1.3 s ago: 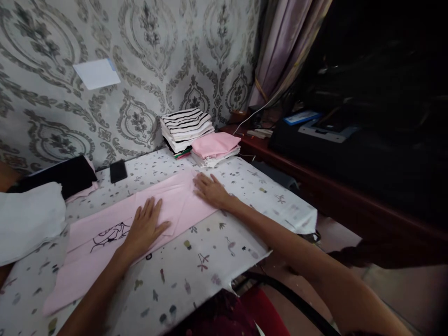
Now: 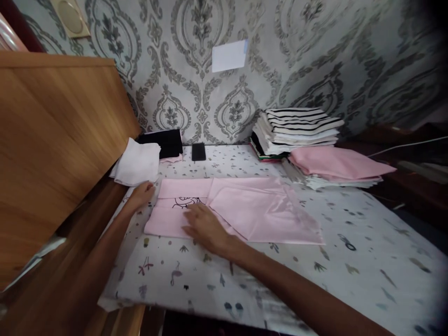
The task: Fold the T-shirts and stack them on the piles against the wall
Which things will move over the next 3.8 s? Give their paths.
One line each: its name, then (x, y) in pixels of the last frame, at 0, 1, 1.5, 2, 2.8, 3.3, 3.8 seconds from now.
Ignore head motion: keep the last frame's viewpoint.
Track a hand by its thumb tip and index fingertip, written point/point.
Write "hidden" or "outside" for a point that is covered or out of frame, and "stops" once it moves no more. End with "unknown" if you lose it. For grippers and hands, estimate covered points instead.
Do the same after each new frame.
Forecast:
pale pink T-shirt with black print: (227, 210) (227, 210) (224, 208) (240, 204) (255, 211) (250, 210) (250, 212)
left hand: (155, 187)/(155, 189) (170, 190)/(167, 181) (163, 184)/(165, 181) (179, 165)/(181, 157) (238, 181)/(236, 177) (232, 179)/(234, 174) unknown
right hand: (183, 226)/(183, 215) (132, 256)/(141, 226) (154, 233)/(151, 225) (190, 213)/(184, 211) (253, 223)/(251, 222) (263, 221)/(257, 209) (223, 185)/(225, 179)

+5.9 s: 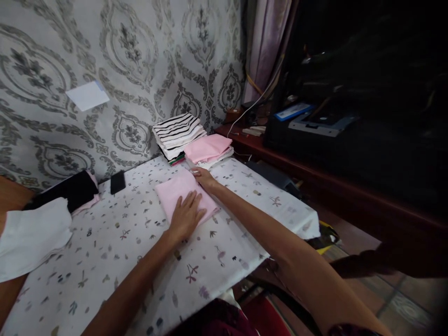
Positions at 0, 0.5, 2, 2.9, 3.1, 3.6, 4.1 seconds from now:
left hand: (204, 210)/(202, 196) (207, 214)/(208, 200) (188, 237)/(186, 220) (182, 233)/(185, 228) (182, 234)/(185, 228) (181, 235)/(185, 229) (180, 216)/(174, 218)
right hand: (193, 178)/(188, 170) (177, 183)/(176, 177) (197, 172)/(194, 180) (222, 222)/(214, 217) (223, 222)/(214, 216) (225, 222)/(224, 221) (207, 194)/(202, 194)

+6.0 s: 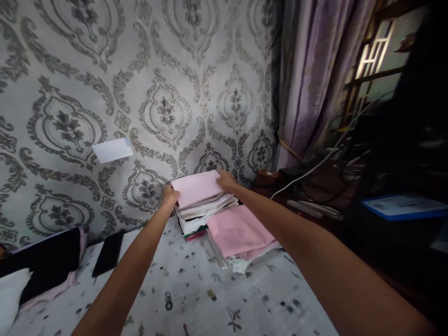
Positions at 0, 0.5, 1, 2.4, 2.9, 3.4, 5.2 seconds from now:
pale pink T-shirt with black print: (198, 187) (210, 182) (198, 187) stops
white T-shirt with plaid letters: (11, 294) (11, 294) outside outside outside outside outside
right hand: (220, 178)/(217, 174) (202, 176)/(205, 168) (188, 195)/(185, 191) unknown

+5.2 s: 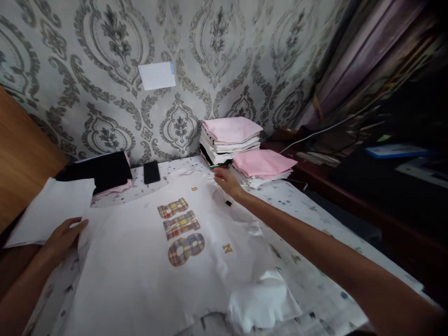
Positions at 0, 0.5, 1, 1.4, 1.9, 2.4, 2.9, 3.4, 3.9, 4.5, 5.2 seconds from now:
white T-shirt with plaid letters: (175, 241) (167, 242) (170, 241) (174, 243) (172, 245) (173, 232) (179, 243) (174, 241) (174, 241) (173, 238) (168, 240)
right hand: (216, 178)/(212, 172) (260, 270)/(264, 269) (301, 318)/(275, 305) (303, 326)/(277, 296) (279, 259)/(264, 249) (293, 267)/(276, 247) outside/(295, 333) (301, 307)/(284, 283) (186, 280)/(174, 263) outside outside

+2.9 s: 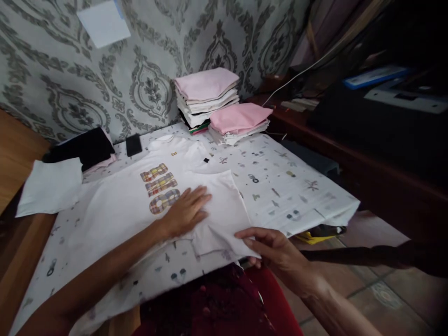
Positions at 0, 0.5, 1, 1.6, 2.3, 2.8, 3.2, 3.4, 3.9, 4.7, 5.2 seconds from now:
white T-shirt with plaid letters: (158, 196) (155, 196) (155, 196) (151, 192) (145, 193) (136, 194) (154, 192) (150, 193) (152, 198) (158, 192) (154, 191)
left hand: (208, 211)/(210, 196) (198, 240)/(209, 213) (110, 190)/(109, 183) (80, 185)/(83, 180) (85, 196)/(81, 198) unknown
right hand: (241, 238)/(233, 235) (239, 219)/(236, 209) (161, 219)/(152, 209) (86, 284)/(86, 286) (72, 265)/(79, 258) (90, 239)/(82, 231) (55, 292)/(52, 295) (68, 268)/(68, 272) (143, 190)/(138, 183) (166, 129)/(165, 131) (177, 132)/(177, 135)

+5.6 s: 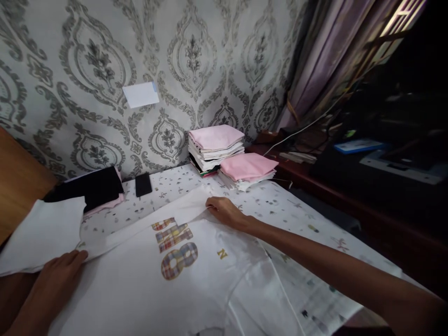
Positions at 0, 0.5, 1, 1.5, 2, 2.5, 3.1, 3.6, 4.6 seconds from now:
left hand: (74, 268)/(88, 259) (79, 269)/(84, 268) (93, 246)/(96, 251) (93, 247)/(95, 248) (90, 251)/(88, 237) (113, 255)/(112, 240) (174, 222)/(178, 222) (163, 231)/(166, 226) (66, 305)/(63, 282)
right hand: (211, 207)/(206, 210) (200, 201)/(202, 204) (201, 184)/(203, 184) (206, 185)/(203, 183) (182, 208)/(178, 201) (191, 227)/(184, 214) (203, 209)/(197, 212) (197, 209)/(197, 209) (230, 217)/(226, 204)

